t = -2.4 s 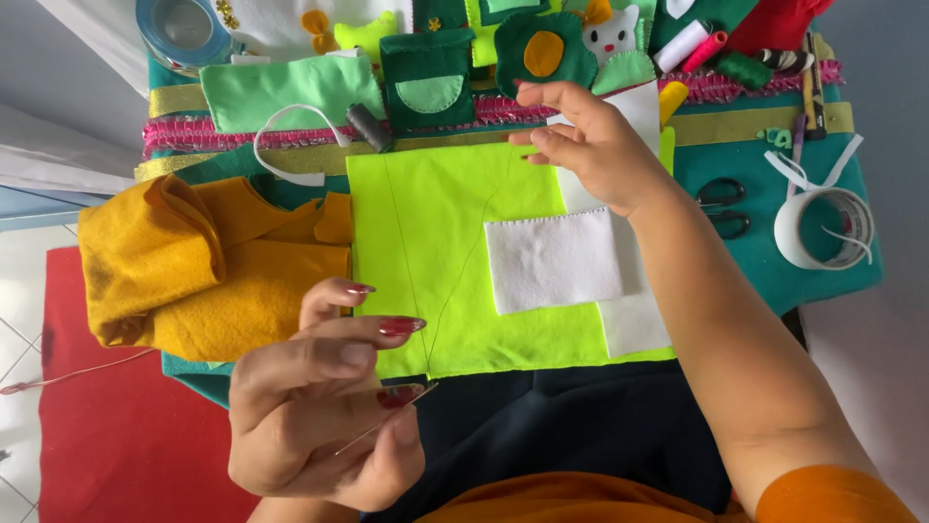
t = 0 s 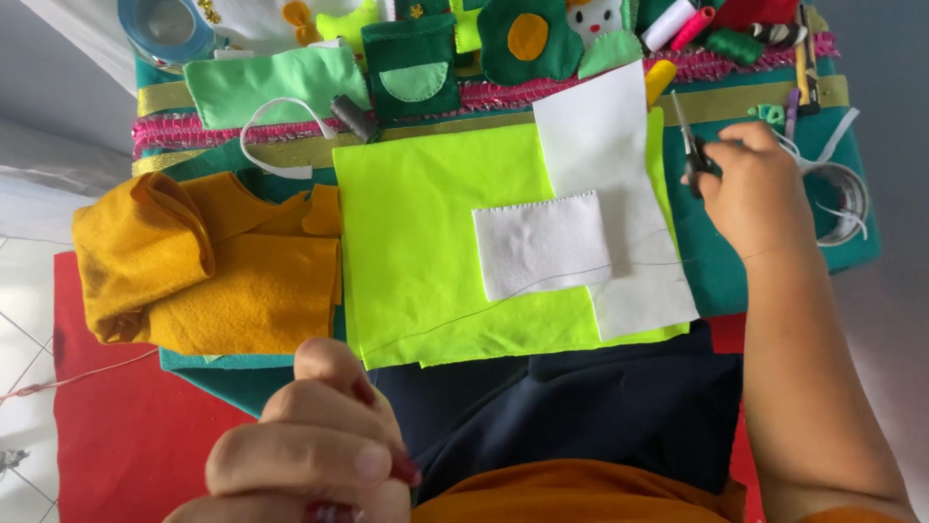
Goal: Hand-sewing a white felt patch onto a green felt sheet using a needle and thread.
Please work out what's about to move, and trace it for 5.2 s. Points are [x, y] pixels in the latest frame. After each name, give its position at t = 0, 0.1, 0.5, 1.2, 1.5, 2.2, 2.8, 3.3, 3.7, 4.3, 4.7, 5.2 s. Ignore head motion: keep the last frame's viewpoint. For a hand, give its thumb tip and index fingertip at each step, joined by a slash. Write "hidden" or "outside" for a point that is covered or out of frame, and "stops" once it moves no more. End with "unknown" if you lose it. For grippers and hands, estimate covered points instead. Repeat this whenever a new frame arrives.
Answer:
sewing needle: hidden hidden [510, 333] [471, 270] [474, 264] [465, 249] [437, 268] [396, 263] [397, 266] [403, 277] [415, 285] [474, 275]
length of thin grey thread: [523, 293] [545, 294] [587, 300] [589, 227] [614, 237] [602, 218] [606, 239] [572, 252] [571, 260] [569, 265] [563, 269] [579, 259]
left hand: [332, 482]/outside [375, 495]/[370, 479] [492, 341]/[499, 329] [450, 271]/[464, 284] [458, 264]/[475, 275] [448, 253]/[463, 260] [415, 269]/[434, 293] [373, 261]/[384, 282] [373, 262]/[387, 283] [375, 275]/[392, 295] [395, 284]/[413, 302] [461, 282]/[475, 281]
right hand: [705, 173]/[709, 153] [713, 184]/[718, 150] [571, 390]/[525, 333] [791, 160]/[772, 151] [903, 180]/[875, 180] [913, 186]/[883, 185] [906, 206]/[847, 178] [890, 225]/[845, 200] [832, 258]/[847, 242] [716, 394]/[708, 393] [697, 349]/[718, 332] [478, 318]/[469, 279]

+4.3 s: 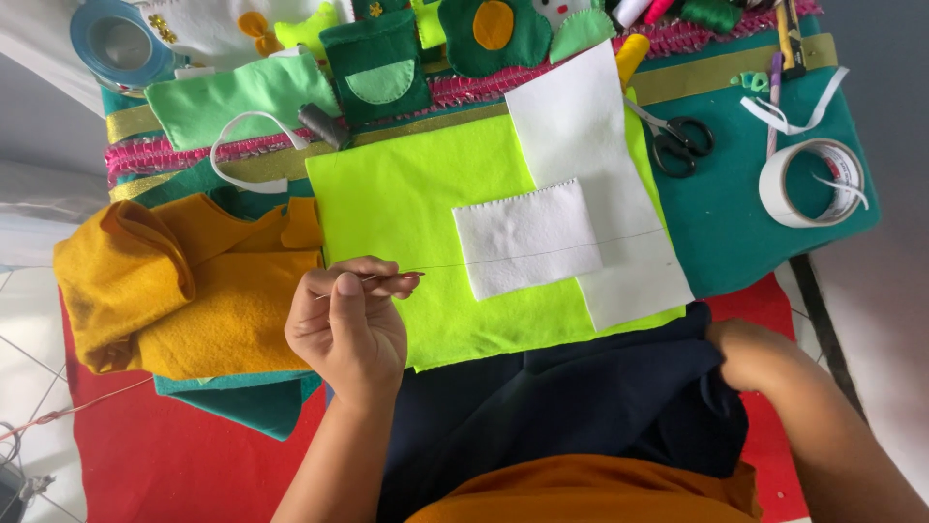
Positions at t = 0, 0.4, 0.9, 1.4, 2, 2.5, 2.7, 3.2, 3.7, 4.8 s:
sewing needle: [374, 278] [385, 285] [444, 270] [426, 265] [383, 316] [374, 324] [361, 323] [350, 320] [354, 327] [349, 333]
length of thin grey thread: [544, 251] [536, 257] [550, 245] [501, 276] [523, 291] [523, 285] [517, 289] [508, 290] stops
left hand: [345, 278]/[366, 297] [363, 286]/[386, 303] [430, 278]/[447, 276] [411, 269]/[430, 273] [375, 316]/[383, 326] [371, 328]/[374, 333] [357, 327]/[361, 332] [343, 328]/[352, 330] [350, 330]/[356, 335] [343, 337]/[349, 341]
right hand: [718, 368]/[711, 367] [689, 325]/[711, 307] [452, 314]/[441, 274] [484, 298]/[484, 311] [658, 275]/[660, 274] [696, 263]/[692, 249] [699, 249]/[693, 238] [646, 245]/[643, 234] [675, 242]/[667, 241] [673, 247]/[664, 239]

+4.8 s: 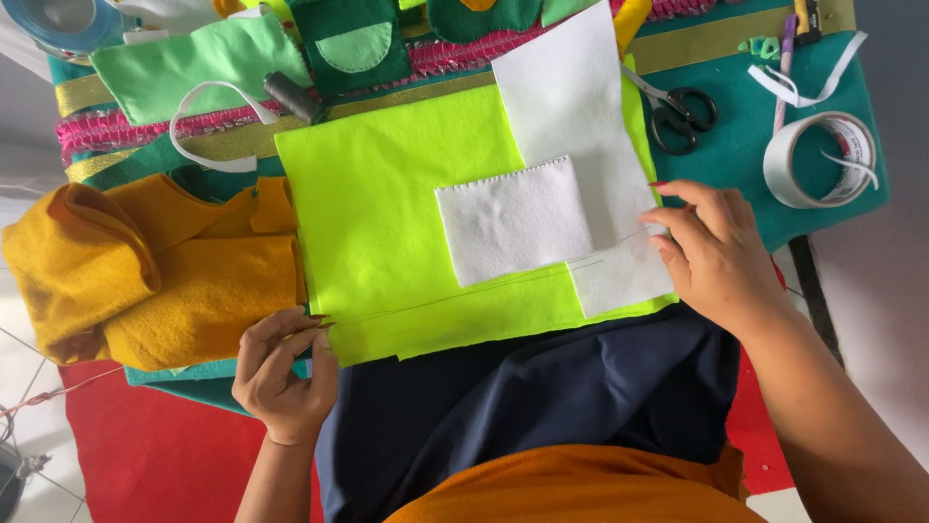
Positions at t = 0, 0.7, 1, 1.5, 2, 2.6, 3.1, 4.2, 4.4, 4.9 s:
right hand: [662, 233]/[653, 225] [612, 259]/[612, 264] [638, 254]/[639, 257] [633, 250]/[638, 251] [618, 252]/[608, 244] [628, 243]/[626, 249] [642, 243]/[638, 247] [642, 238]/[640, 248] [650, 244]/[638, 248] [639, 239]/[641, 255]

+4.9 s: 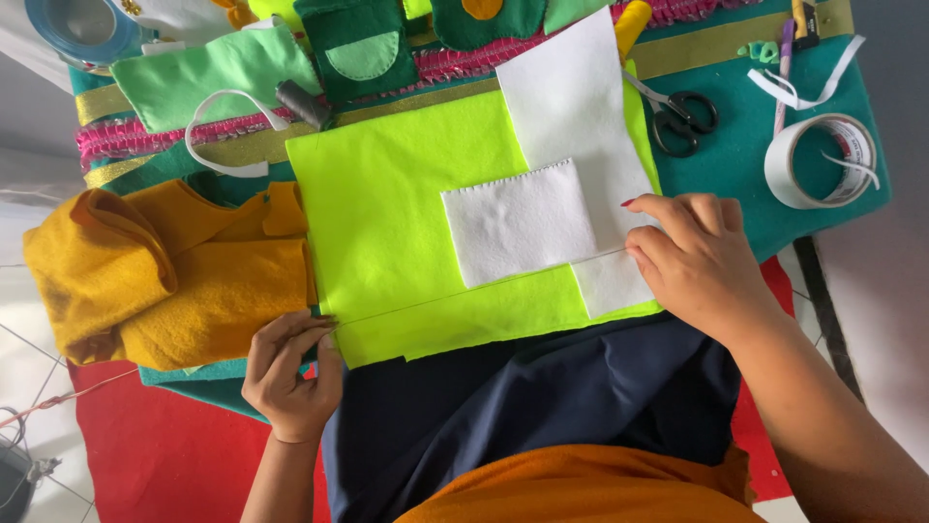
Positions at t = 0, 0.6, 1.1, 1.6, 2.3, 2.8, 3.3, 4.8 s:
sewing needle: [328, 325] [336, 349] stops
length of thin grey thread: [482, 288] [485, 291] [493, 301] [483, 303] [473, 306] [476, 307] [471, 304] [584, 323]
left hand: [317, 331]/[328, 330] [624, 275]/[615, 209] [593, 248]/[609, 272] [576, 258]/[585, 276] [559, 252]/[593, 291] [580, 258]/[584, 287] [582, 259]/[592, 292] [553, 329]/[550, 356]
right hand: [641, 240]/[644, 255] [671, 218]/[671, 246] [620, 242]/[609, 238] [572, 246]/[571, 244] [577, 263]/[580, 257] [579, 269]/[587, 254] [590, 262]/[594, 262] [606, 323]/[594, 305]

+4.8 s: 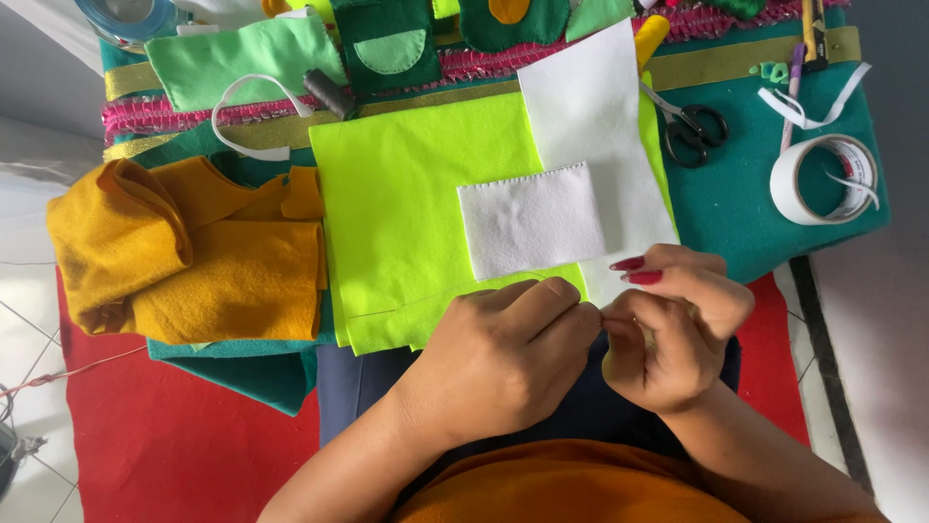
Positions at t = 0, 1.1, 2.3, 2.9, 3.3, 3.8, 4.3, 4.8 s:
length of thin grey thread: [599, 315] [608, 321] [545, 312] [530, 284] [503, 301] [563, 255] [560, 263] [577, 257]
left hand: [571, 317]/[566, 344] [608, 329]/[621, 300] [572, 270]/[583, 276] [522, 223]/[528, 233] [478, 191]/[500, 197] [463, 252]/[536, 198] [559, 274]/[577, 252] [556, 267]/[579, 266]
right hand: [621, 316]/[608, 300] [630, 313]/[608, 315] [554, 317]/[552, 339] [530, 340]/[528, 349] [495, 335]/[509, 352] [596, 245]/[582, 245] [571, 252]/[573, 252] [594, 251]/[587, 251]

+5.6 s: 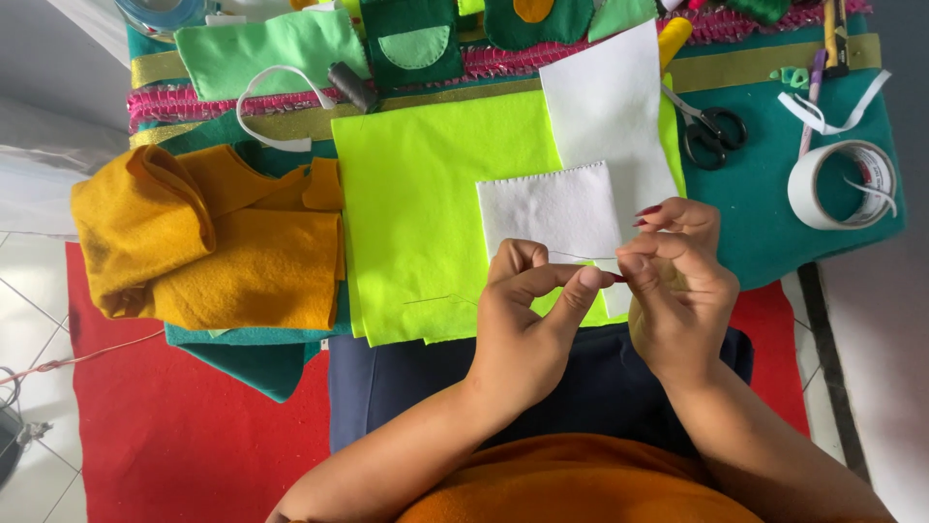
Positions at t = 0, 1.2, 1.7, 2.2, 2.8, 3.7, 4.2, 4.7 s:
length of thin grey thread: [588, 259] [612, 293] [596, 295] [616, 293] [612, 270] [628, 286] [560, 266] [547, 272]
left hand: [592, 270]/[606, 276] [611, 301]/[616, 314] [609, 303]/[615, 316] [622, 293]/[627, 294] [616, 286]/[620, 250] [611, 272]/[610, 282] [546, 218]/[556, 184] [502, 213]/[514, 209]
right hand: [620, 247]/[620, 253] [629, 288]/[626, 291] [650, 301]/[633, 303] [642, 304]/[613, 306] [635, 261]/[628, 251] [616, 284]/[654, 299] [572, 286]/[569, 299] [590, 293]/[580, 303]

